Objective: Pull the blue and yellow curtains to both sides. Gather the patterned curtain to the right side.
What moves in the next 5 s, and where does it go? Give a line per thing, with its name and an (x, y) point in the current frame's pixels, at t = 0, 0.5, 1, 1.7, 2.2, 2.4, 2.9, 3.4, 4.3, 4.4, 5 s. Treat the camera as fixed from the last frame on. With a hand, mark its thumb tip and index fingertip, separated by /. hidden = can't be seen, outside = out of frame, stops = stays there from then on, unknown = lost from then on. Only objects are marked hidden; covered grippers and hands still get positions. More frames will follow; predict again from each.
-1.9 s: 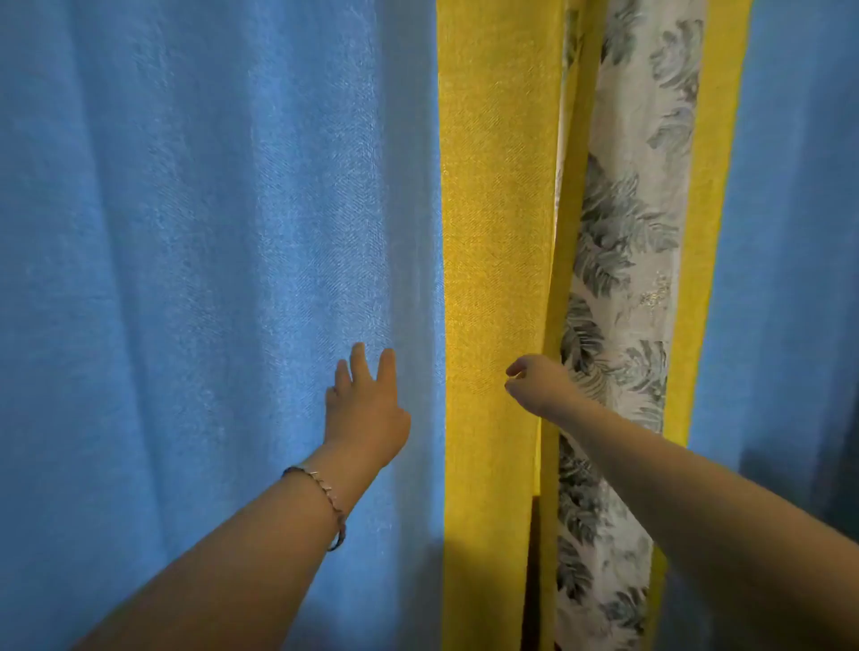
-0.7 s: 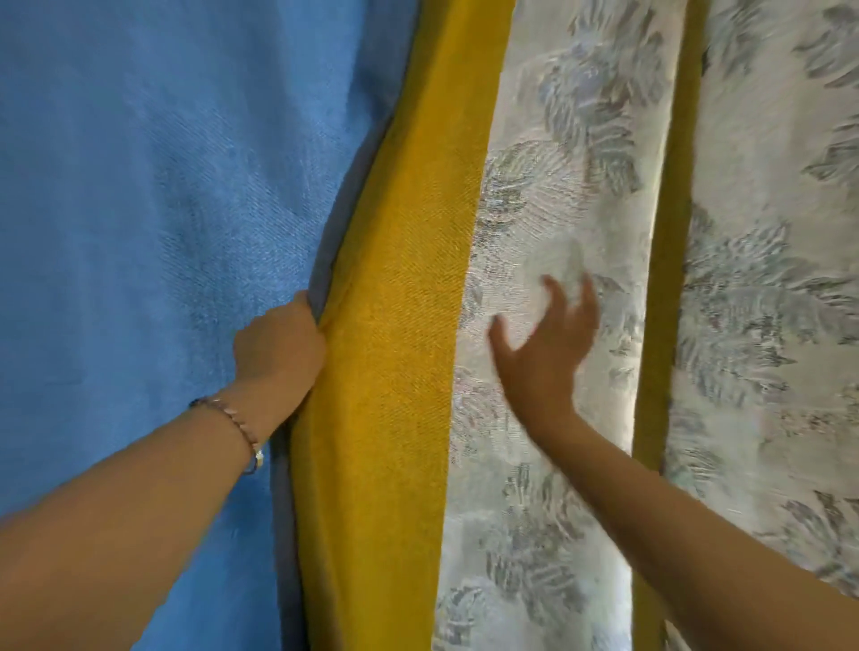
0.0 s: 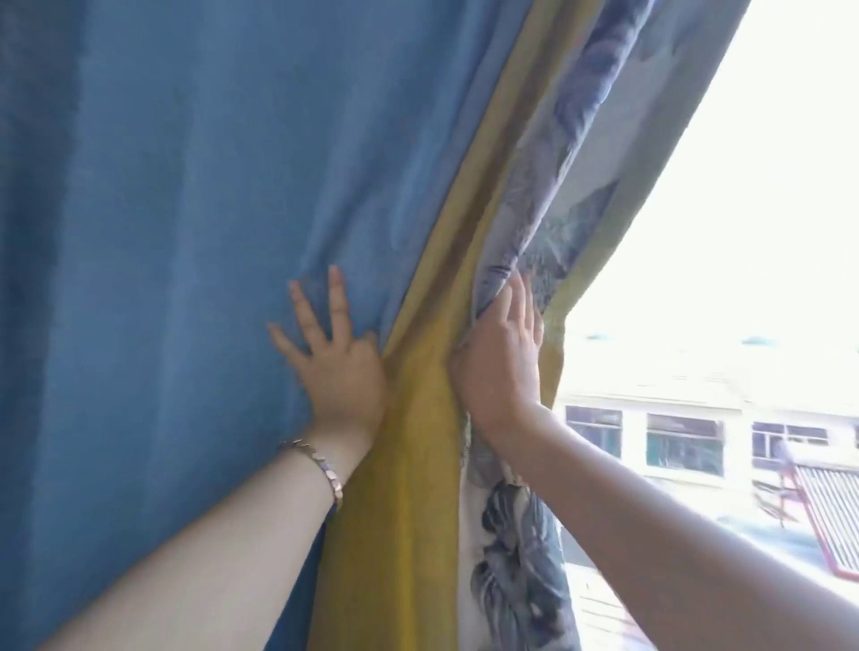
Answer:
blue and yellow curtain with leaf-patterned panel: (409, 329) (138, 303) (15, 310) outside outside (49, 354) (14, 338) (32, 298) outside outside outside
left hand: (362, 349)/(365, 365) (97, 330)/(107, 327) outside outside outside outside outside outside outside outside outside
right hand: (479, 330)/(506, 260) (155, 311)/(152, 263) (43, 295)/(21, 249) outside (20, 360)/(28, 351) (137, 370)/(146, 347) (42, 375)/(82, 329) outside/(36, 312) outside outside outside

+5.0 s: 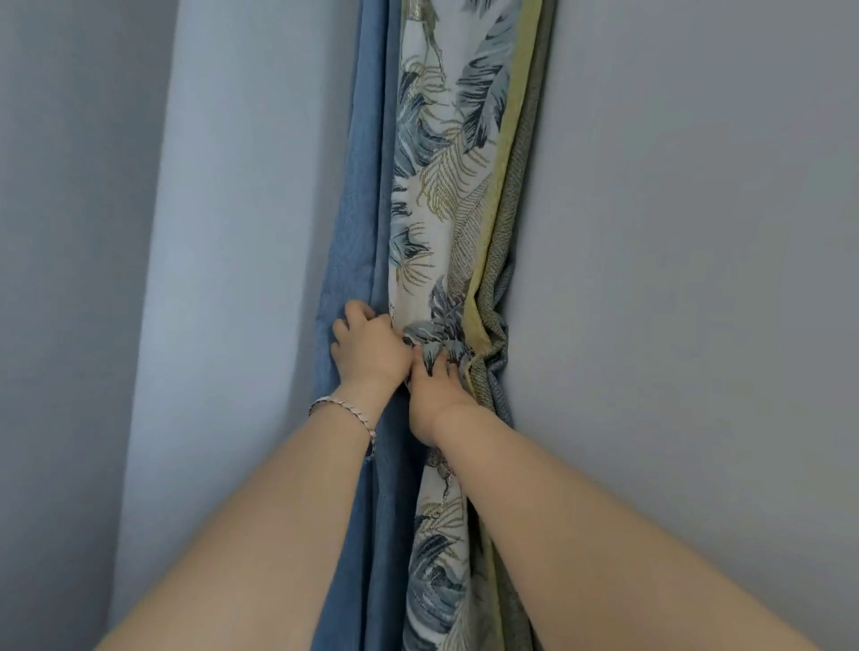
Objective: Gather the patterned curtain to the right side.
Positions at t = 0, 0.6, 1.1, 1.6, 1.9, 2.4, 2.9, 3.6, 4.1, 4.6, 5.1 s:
blue and yellow curtain with leaf-patterned panel: (423, 315) (521, 369) hidden hidden hidden hidden hidden hidden hidden hidden hidden
left hand: (395, 327)/(388, 337) (458, 380)/(451, 402) unknown
right hand: (429, 418)/(419, 341) (540, 609)/(510, 422) unknown

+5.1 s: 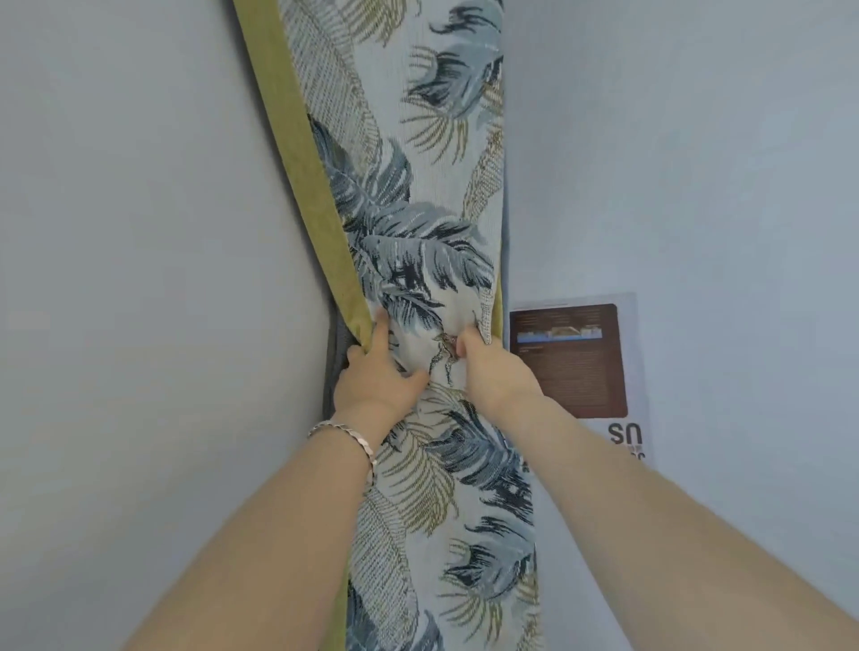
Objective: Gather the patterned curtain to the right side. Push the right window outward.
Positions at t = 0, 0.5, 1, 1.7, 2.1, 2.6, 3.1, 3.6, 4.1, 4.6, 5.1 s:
blue and yellow curtain with leaf-patterned panel: (427, 329) (439, 379) (504, 474) hidden (415, 261) (466, 289) (458, 313) (452, 362) (519, 465) hidden hidden
left hand: (424, 366)/(381, 303) (432, 475)/(398, 407) (423, 472)/(386, 376) outside (440, 188)/(400, 105) (451, 234)/(438, 198) (450, 276)/(439, 250) (467, 333)/(446, 311) (351, 625)/(348, 556) unknown
right hand: (482, 369)/(461, 351) (481, 434)/(457, 421) (474, 529)/(458, 538) (134, 419)/(326, 465) (447, 342)/(500, 408) (453, 307)/(463, 322) (457, 334)/(469, 350) (460, 465)/(469, 462) (474, 562)/(506, 567) unknown

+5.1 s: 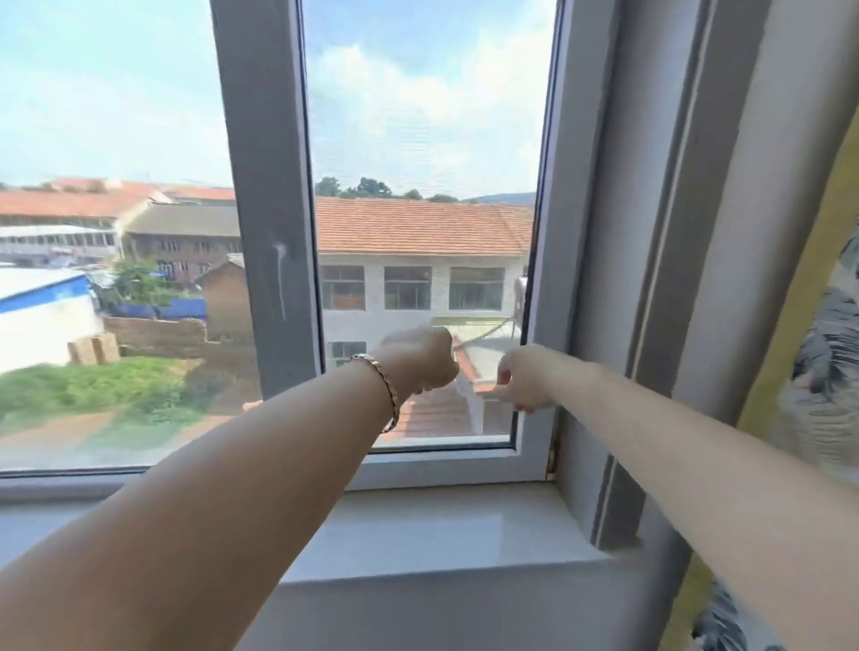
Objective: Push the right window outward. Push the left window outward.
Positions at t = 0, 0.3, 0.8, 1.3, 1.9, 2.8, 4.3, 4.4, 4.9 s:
white-framed window sash with handle: (423, 228) (423, 228) (440, 221) (439, 224) (430, 255) (625, 282) (392, 363) hidden hidden
left hand: (444, 362)/(439, 380) (294, 344)/(283, 358) (242, 297)/(241, 309) (231, 295)/(225, 310) (270, 343)/(242, 362) (566, 424)/(556, 450) (108, 394)/(87, 411) (17, 404)/outside outside
right hand: (496, 391)/(507, 407) (348, 338)/(356, 350) (264, 233)/(255, 274) (265, 243)/(273, 256) (310, 258)/(303, 316) (648, 373)/outside (155, 394)/(171, 396) (76, 400)/(94, 403) outside

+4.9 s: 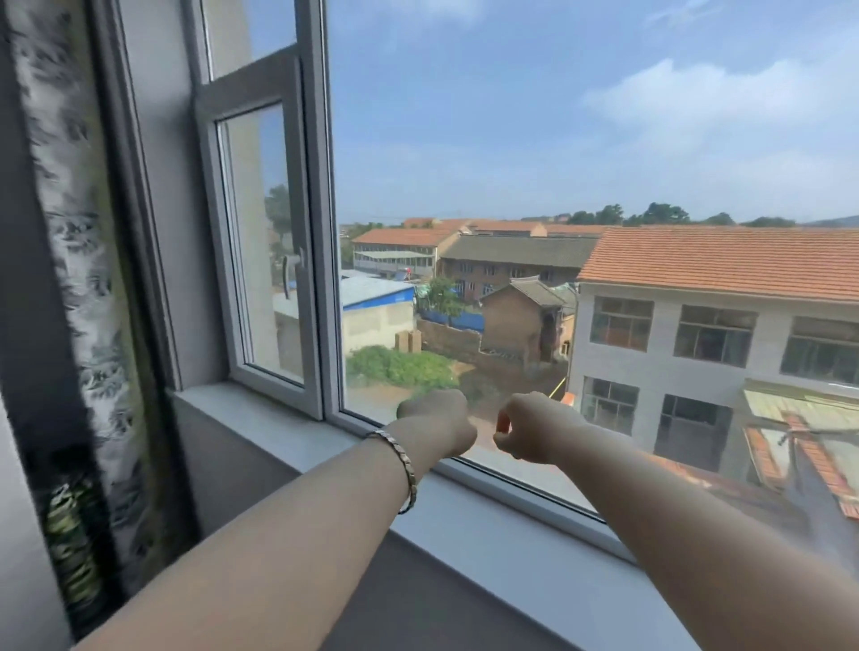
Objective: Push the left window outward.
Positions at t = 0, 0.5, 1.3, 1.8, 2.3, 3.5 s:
white-framed window sash with handle: (262, 242) (262, 242) (234, 238) (229, 236) (169, 245) (14, 238)
left hand: (463, 418)/(458, 417) (304, 330)/(301, 341) (290, 250)/(285, 267) (289, 251)/(278, 267) (194, 252)/(206, 263) (40, 255)/outside
right hand: (500, 431)/(498, 437) (340, 337)/(347, 341) (307, 296)/(314, 301) (310, 301)/(307, 302) (243, 317)/(246, 319) (87, 303)/(91, 309)

